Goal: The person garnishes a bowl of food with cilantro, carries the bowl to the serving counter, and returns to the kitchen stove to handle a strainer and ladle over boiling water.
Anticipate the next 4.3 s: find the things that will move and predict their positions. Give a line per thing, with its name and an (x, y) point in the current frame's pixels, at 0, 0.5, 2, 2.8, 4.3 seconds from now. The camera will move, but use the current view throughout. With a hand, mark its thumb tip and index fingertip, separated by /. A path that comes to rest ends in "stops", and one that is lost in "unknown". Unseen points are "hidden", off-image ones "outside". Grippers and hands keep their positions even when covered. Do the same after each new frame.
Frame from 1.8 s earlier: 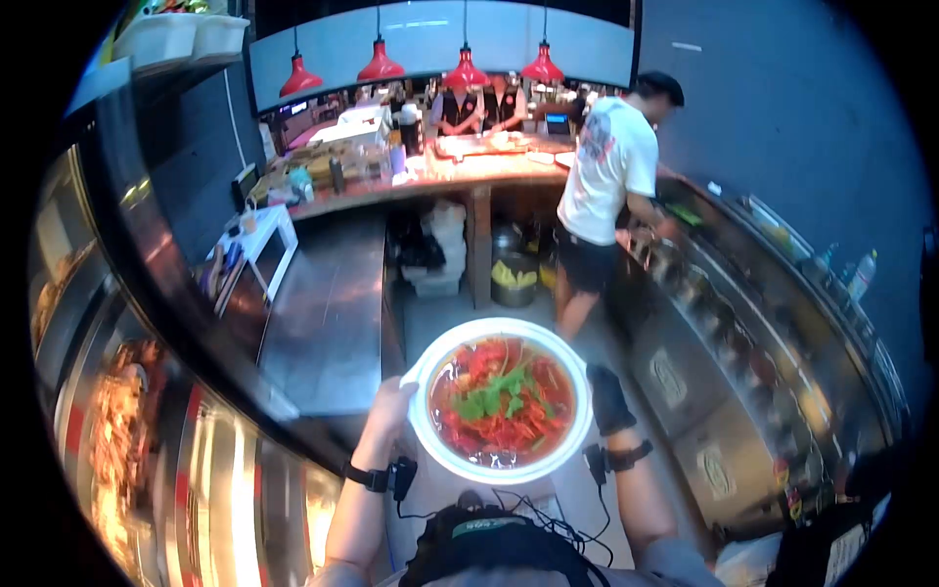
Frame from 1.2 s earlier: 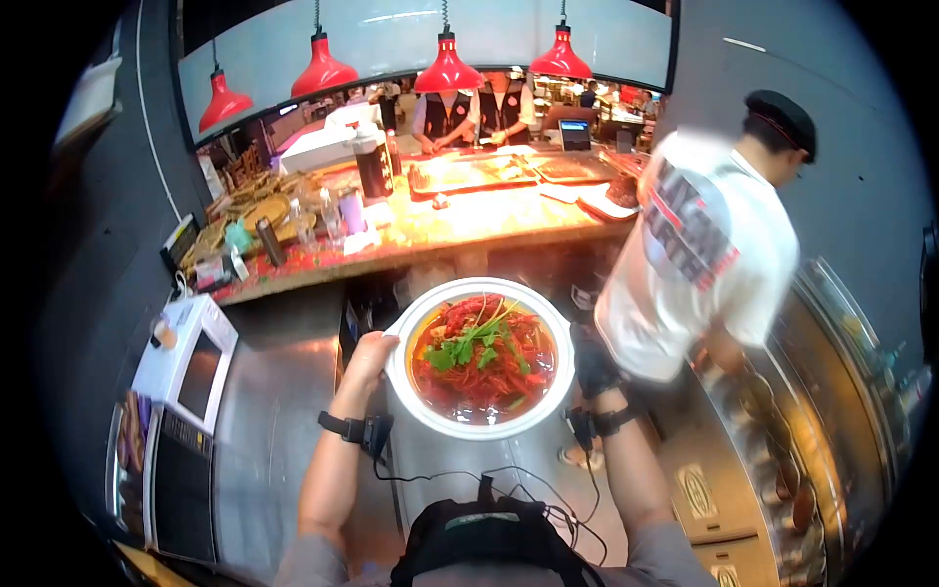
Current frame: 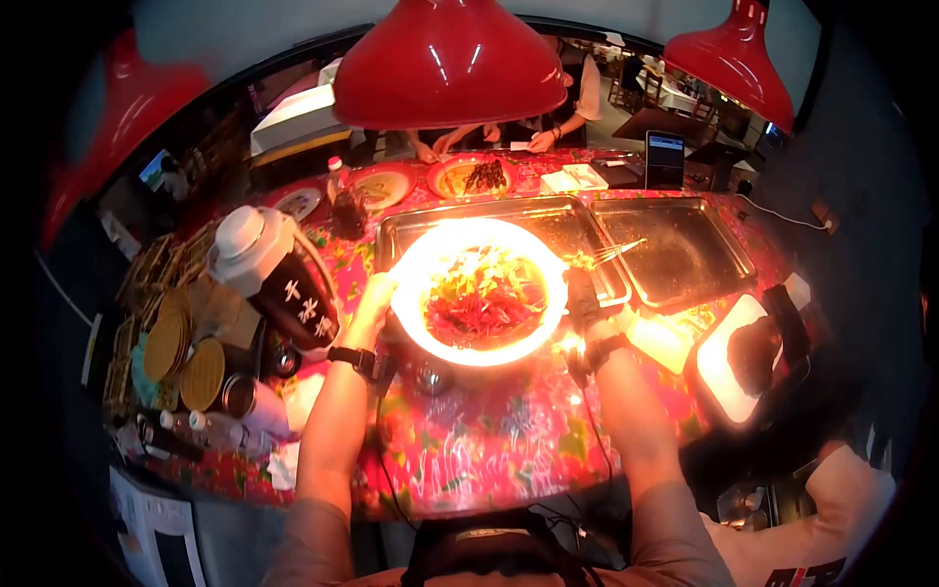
white bowl of crayfish with cilantro: (478, 291) (466, 268) (465, 271) (465, 271) hidden
left hand: (398, 280)/(402, 286) (403, 262)/(408, 267) (375, 226)/(382, 232) (535, 480)/(549, 454) unknown
right hand: (558, 283)/(555, 284) (534, 246)/(529, 250) (601, 328)/(592, 322) (551, 567)/(544, 546) unknown

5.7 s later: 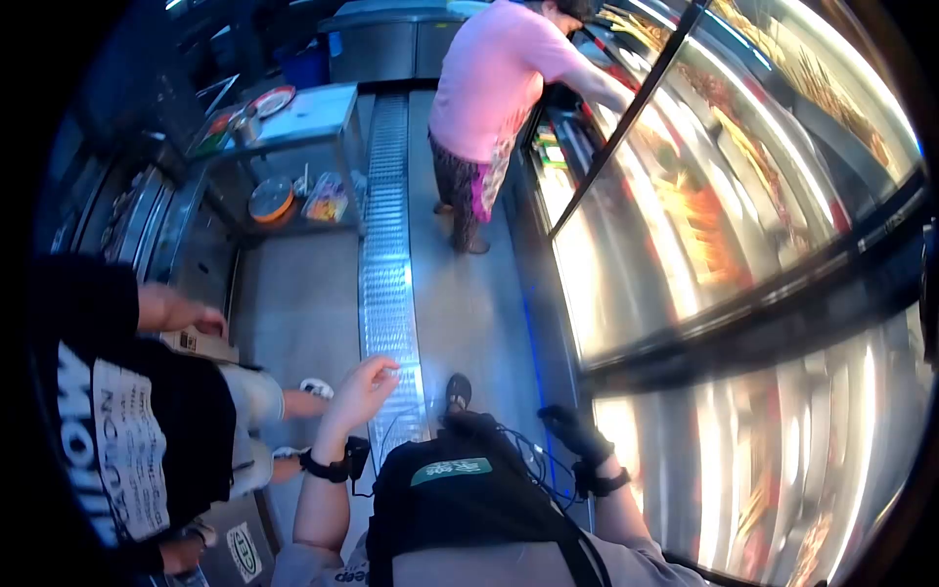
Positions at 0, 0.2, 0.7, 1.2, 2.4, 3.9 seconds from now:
left hand: (394, 384)/(395, 373) (381, 260)/(382, 255) (373, 46)/(376, 45) outside (310, 3)/(311, 2) (217, 43)/(215, 47)
right hand: (546, 419)/(541, 413) (500, 278)/(495, 275) (390, 57)/(387, 59) (431, 2)/(427, 14) outside (219, 33)/(217, 36)

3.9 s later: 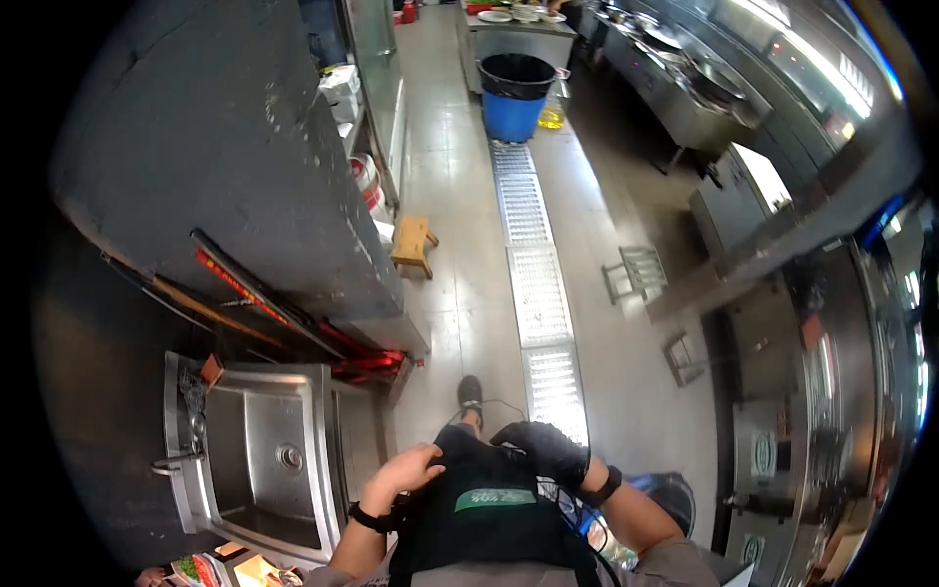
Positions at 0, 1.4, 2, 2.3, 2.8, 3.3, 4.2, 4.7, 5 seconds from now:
left hand: (442, 468)/(439, 454) (504, 64)/(498, 65) (580, 44)/(576, 46) (592, 39)/(589, 41) (605, 33)/(603, 34) (615, 27)/(613, 29) (609, 24)/(609, 26) (629, 29)/(628, 32) (631, 26)/(630, 28)
right hand: (510, 454)/(500, 441) (577, 61)/(575, 62) (623, 46)/(622, 48) (625, 38)/(623, 39) (639, 34)/(638, 35) (653, 36)/(653, 38) (672, 41)/(674, 43) (678, 49)/(681, 52) (682, 53)/(683, 56)

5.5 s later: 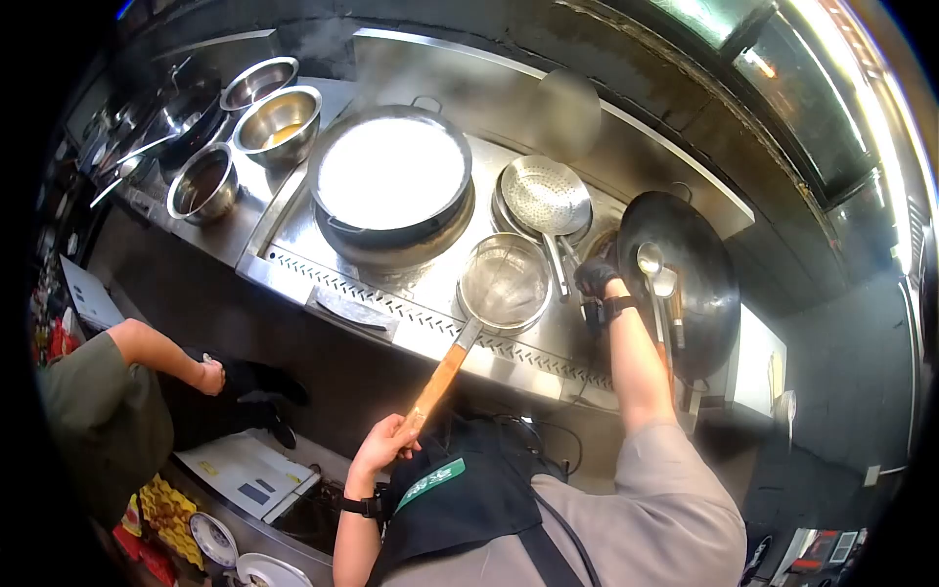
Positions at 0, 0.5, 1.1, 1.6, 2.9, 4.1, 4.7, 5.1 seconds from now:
long steel ladle: (574, 255) (594, 254) (583, 235) (558, 235) (409, 164) (347, 247) (493, 220) (553, 230)
left hand: (416, 430)/(414, 433) (418, 434)/(415, 438) (419, 434)/(418, 437) (386, 443)/(383, 432) (374, 521)/(371, 520) (370, 525)/(370, 526) (364, 504)/(368, 508) (363, 497)/(364, 498)
right hand: (579, 283)/(580, 280) (598, 288)/(601, 289) (591, 300)/(597, 297) (568, 274)/(571, 270) (494, 215)/(490, 204) (414, 283)/(422, 289) (578, 288)/(575, 294) (595, 286)/(597, 289)

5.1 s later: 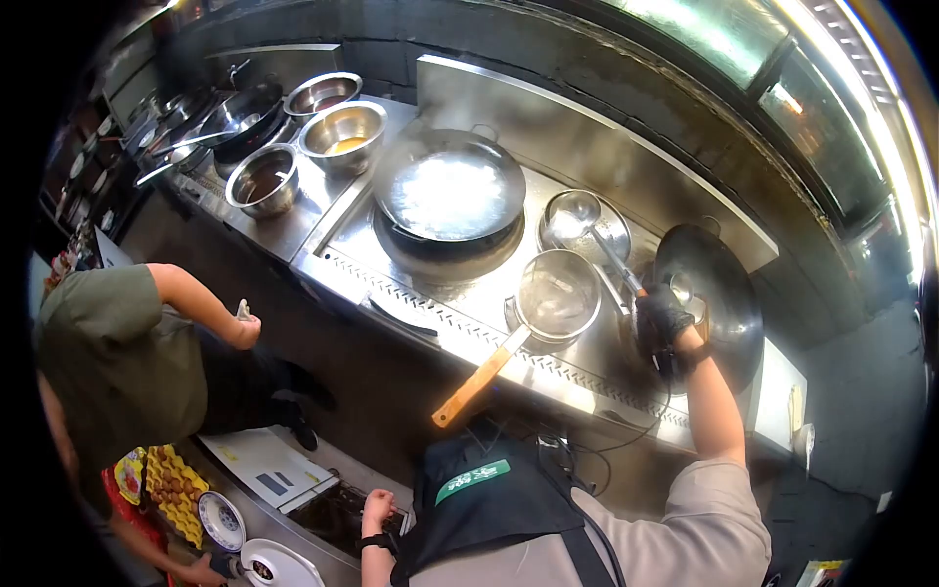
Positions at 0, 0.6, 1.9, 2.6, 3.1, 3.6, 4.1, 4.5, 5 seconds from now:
long steel ladle: (603, 247) (538, 174) (595, 206) (621, 237) (644, 211) (626, 240) (599, 255) (585, 210) (552, 179)
left hand: (391, 495)/(391, 496) (401, 514)/(403, 516) (398, 516)/(402, 517) (400, 519)/(404, 521) stops
right hand: (636, 298)/(638, 301) (570, 217)/(569, 214) (638, 277)/(639, 262) (649, 292)/(649, 289) (686, 285)/(688, 270) (656, 289)/(657, 285) (635, 282)/(631, 287) (629, 252)/(622, 248) (599, 241)/(600, 217)

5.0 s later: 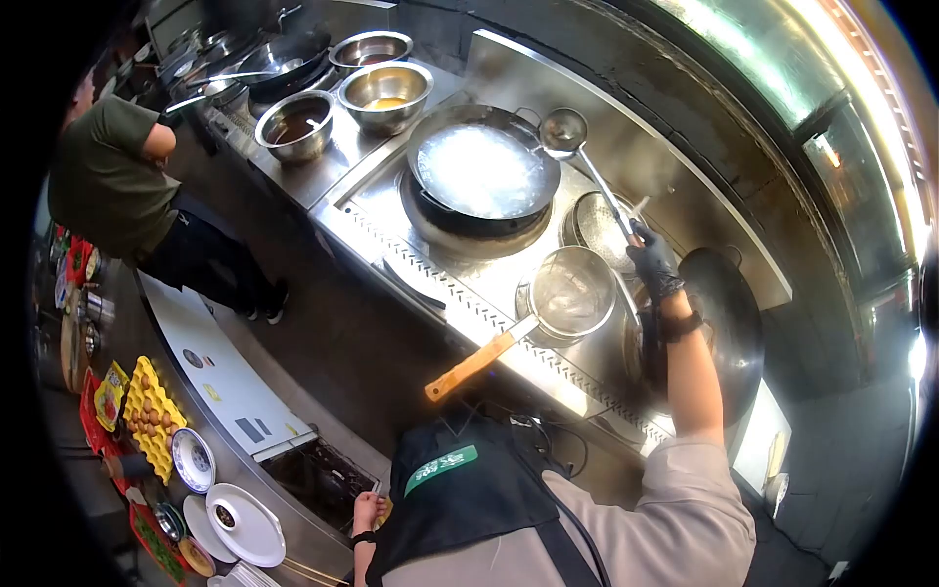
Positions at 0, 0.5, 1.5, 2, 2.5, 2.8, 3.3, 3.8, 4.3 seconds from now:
long steel ladle: (594, 175) (636, 250) (608, 193) (719, 229) (704, 243) (679, 267) hidden hidden hidden
left hand: (376, 494)/(379, 495) (377, 495)/(379, 498) (374, 487)/(376, 489) (370, 489)/(374, 492) (369, 472)/(372, 474) (368, 478)/(371, 484) (372, 487)/(375, 491) (385, 506)/(384, 507) (441, 552)/(440, 552)
right hand: (630, 246)/(634, 223) (650, 288)/(650, 281) (642, 254)/(642, 234) (724, 293)/(729, 279) (713, 316)/(716, 304) (689, 328)/(692, 315) (570, 344)/(573, 329) (492, 398)/(492, 383) (485, 489)/(478, 479)

